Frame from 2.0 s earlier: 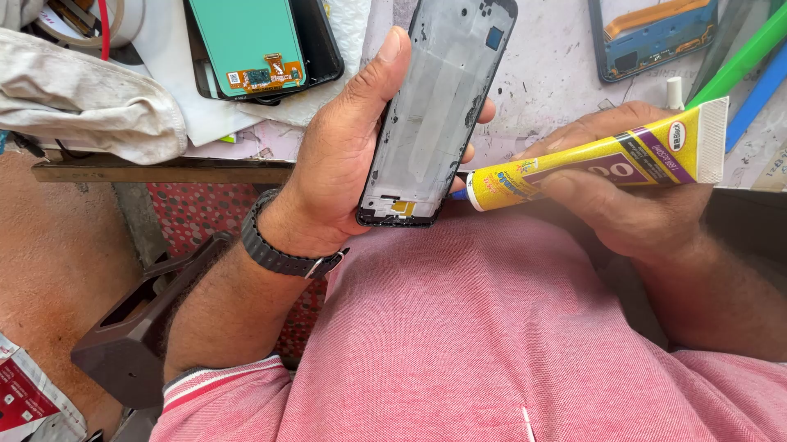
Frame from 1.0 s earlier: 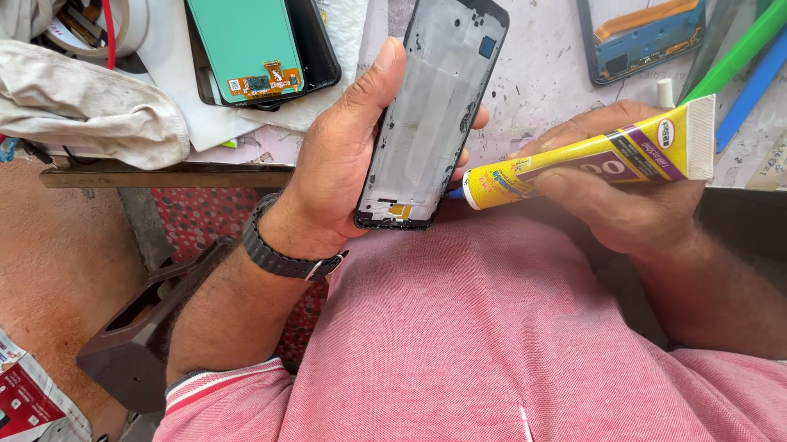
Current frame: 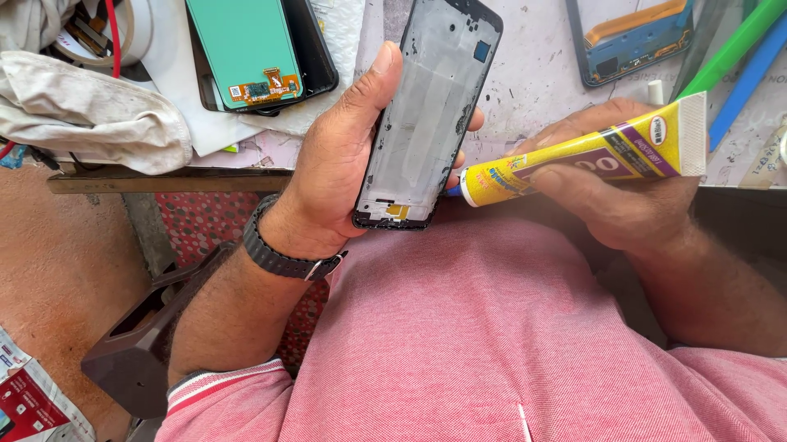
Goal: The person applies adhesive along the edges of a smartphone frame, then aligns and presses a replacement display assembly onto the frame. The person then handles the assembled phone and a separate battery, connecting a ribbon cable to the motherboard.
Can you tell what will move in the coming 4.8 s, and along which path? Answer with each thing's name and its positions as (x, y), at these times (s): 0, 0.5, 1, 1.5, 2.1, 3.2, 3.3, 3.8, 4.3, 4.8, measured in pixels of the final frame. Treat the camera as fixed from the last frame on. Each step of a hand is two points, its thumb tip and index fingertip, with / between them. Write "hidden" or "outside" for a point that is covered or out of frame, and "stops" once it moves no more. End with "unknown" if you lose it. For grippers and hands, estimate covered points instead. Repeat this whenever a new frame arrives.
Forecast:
yellow adhesive tube: (588, 157) (588, 153) (587, 148) (588, 142) (595, 136) (602, 128) (598, 132) (604, 128) (605, 125) (614, 116)
right hand: (540, 173)/(544, 157) (548, 169)/(555, 142) (541, 163)/(556, 135) (544, 154)/(555, 134) (552, 147)/(562, 131) (555, 141)/(570, 112) (553, 145)/(569, 115) (556, 141)/(576, 110) (560, 137)/(578, 109) (561, 127)/(583, 101)

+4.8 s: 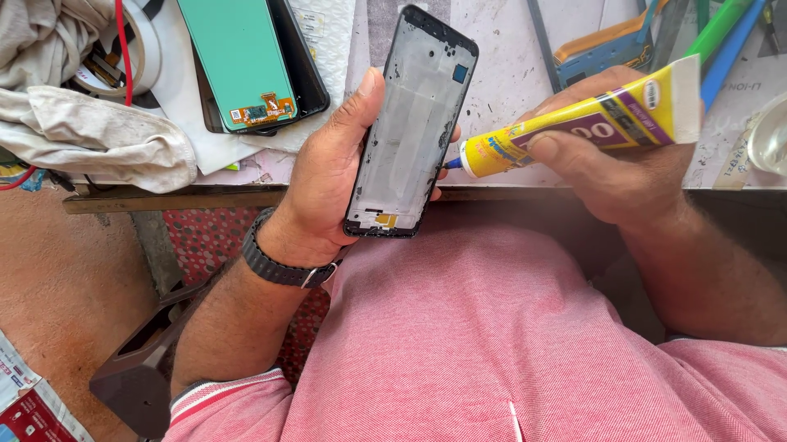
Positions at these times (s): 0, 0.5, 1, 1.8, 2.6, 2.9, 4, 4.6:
yellow adhesive tube: (583, 126) (564, 149) (575, 134) (575, 125) (578, 117) (580, 111) (584, 102) (586, 96)
right hand: (536, 138)/(554, 114) (522, 167)/(529, 146) (533, 147)/(549, 125) (535, 138)/(549, 114) (537, 129)/(550, 107) (538, 124)/(551, 103) (545, 118)/(560, 93) (541, 108)/(558, 93)

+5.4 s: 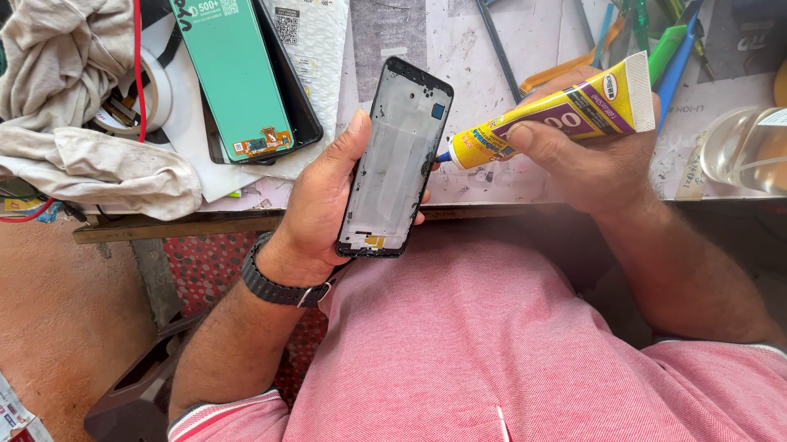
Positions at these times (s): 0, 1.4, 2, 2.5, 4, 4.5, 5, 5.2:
yellow adhesive tube: (553, 118) (559, 105) (563, 95) (564, 95) (566, 91) stops
right hand: (518, 131)/(531, 114) (525, 124)/(537, 98) (528, 110)/(542, 90) (527, 109)/(543, 87) (531, 103)/(545, 84) (534, 97)/(548, 82) (535, 96)/(549, 81) (532, 102)/(546, 85)

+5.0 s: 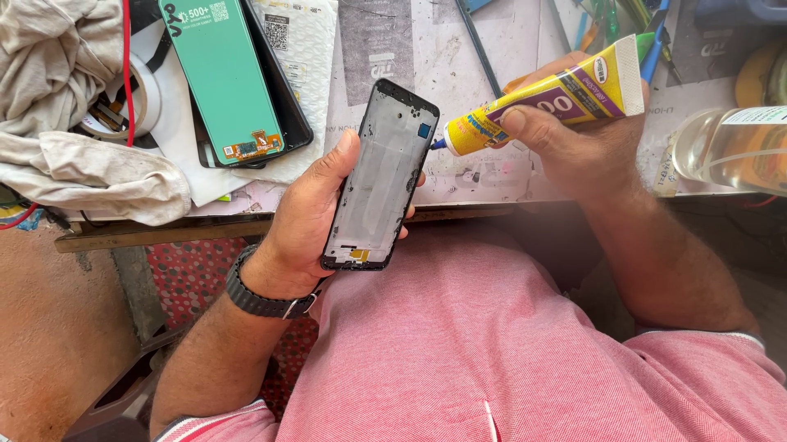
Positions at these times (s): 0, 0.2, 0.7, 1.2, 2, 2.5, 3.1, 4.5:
yellow adhesive tube: (545, 103) (542, 108) (546, 101) (548, 99) (552, 93) (554, 89) (554, 86) (557, 81)
right hand: (510, 115)/(523, 101) (508, 120)/(521, 104) (511, 112)/(524, 98) (512, 109)/(524, 98) (517, 103)/(532, 95) (519, 99)/(534, 90) (519, 93)/(533, 86) (520, 87)/(534, 80)

